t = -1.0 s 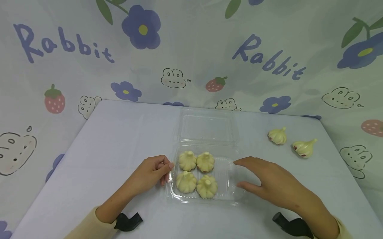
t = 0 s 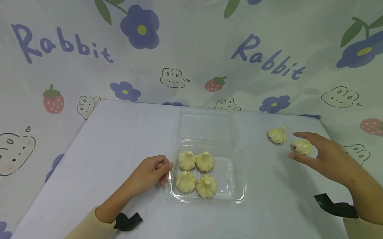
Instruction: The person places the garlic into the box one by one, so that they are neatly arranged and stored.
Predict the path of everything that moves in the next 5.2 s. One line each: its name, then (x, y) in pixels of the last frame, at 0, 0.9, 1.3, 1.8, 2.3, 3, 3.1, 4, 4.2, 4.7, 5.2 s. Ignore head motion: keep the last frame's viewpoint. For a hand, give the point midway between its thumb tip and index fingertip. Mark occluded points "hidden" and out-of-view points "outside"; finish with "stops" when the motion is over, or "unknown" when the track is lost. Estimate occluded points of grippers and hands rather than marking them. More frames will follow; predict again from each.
right hand: (291, 146) (311, 142) (311, 145) (306, 149) stops

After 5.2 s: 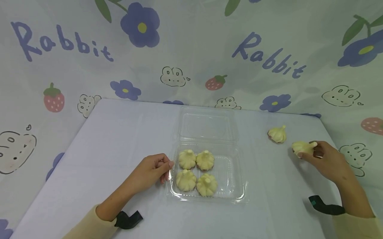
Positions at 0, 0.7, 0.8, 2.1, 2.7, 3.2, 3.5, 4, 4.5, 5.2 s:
garlic bulb: (303, 149) (297, 152) (295, 152) (253, 156) (240, 158) (231, 159) (227, 160) (223, 161) stops
right hand: (306, 150) (297, 154) (295, 154) (254, 159) (240, 159) (230, 161) (227, 162) (223, 165) stops

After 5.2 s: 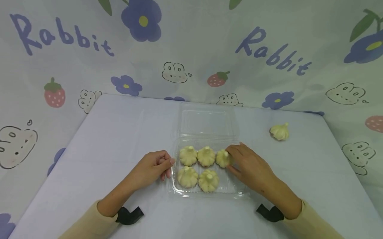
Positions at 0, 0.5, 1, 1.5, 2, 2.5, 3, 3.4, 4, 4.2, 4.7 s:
right hand: (225, 161) (226, 161) (226, 161) (227, 159) (233, 156) (249, 145) (274, 131) (285, 123) (288, 126) (285, 129) (281, 131)

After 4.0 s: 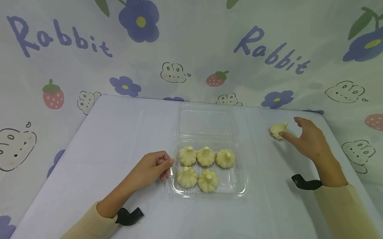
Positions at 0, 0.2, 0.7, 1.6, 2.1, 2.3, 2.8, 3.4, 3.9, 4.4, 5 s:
garlic bulb: (278, 131) (278, 131) (279, 130) (280, 131) (280, 131) (280, 131) (279, 131) (278, 131) (273, 135) (261, 149) (241, 168)
right hand: (287, 125) (284, 128) (281, 130) (282, 131) (282, 131) (282, 131) (280, 132) (279, 131) (274, 137) (261, 153) (240, 171)

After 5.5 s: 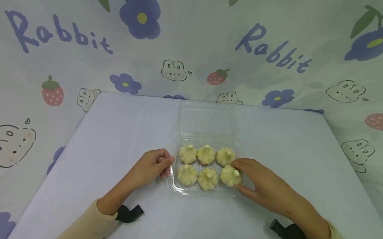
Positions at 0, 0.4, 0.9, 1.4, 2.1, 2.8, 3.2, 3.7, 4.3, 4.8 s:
left hand: (169, 164) (168, 164) (168, 164) (169, 164) (162, 157) (163, 120) (165, 109) (174, 112) stops
right hand: (231, 178) (229, 179) (227, 179) (228, 179) (233, 171) (245, 133) (243, 115) (232, 116) (233, 119) (234, 116)

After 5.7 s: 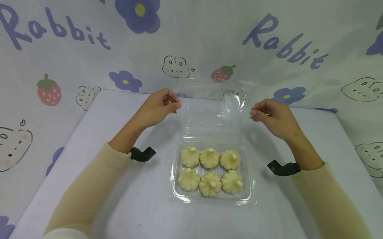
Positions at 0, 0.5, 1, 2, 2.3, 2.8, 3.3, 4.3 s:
clear plastic box's hinged lid: (214, 108) (216, 111) (218, 126) (213, 168) (213, 170) stops
left hand: (175, 103) (170, 113) (167, 134) (166, 173) (167, 177) (168, 182) (169, 186) (168, 187)
right hand: (250, 111) (256, 121) (262, 140) (255, 175) (255, 178) (254, 186) stops

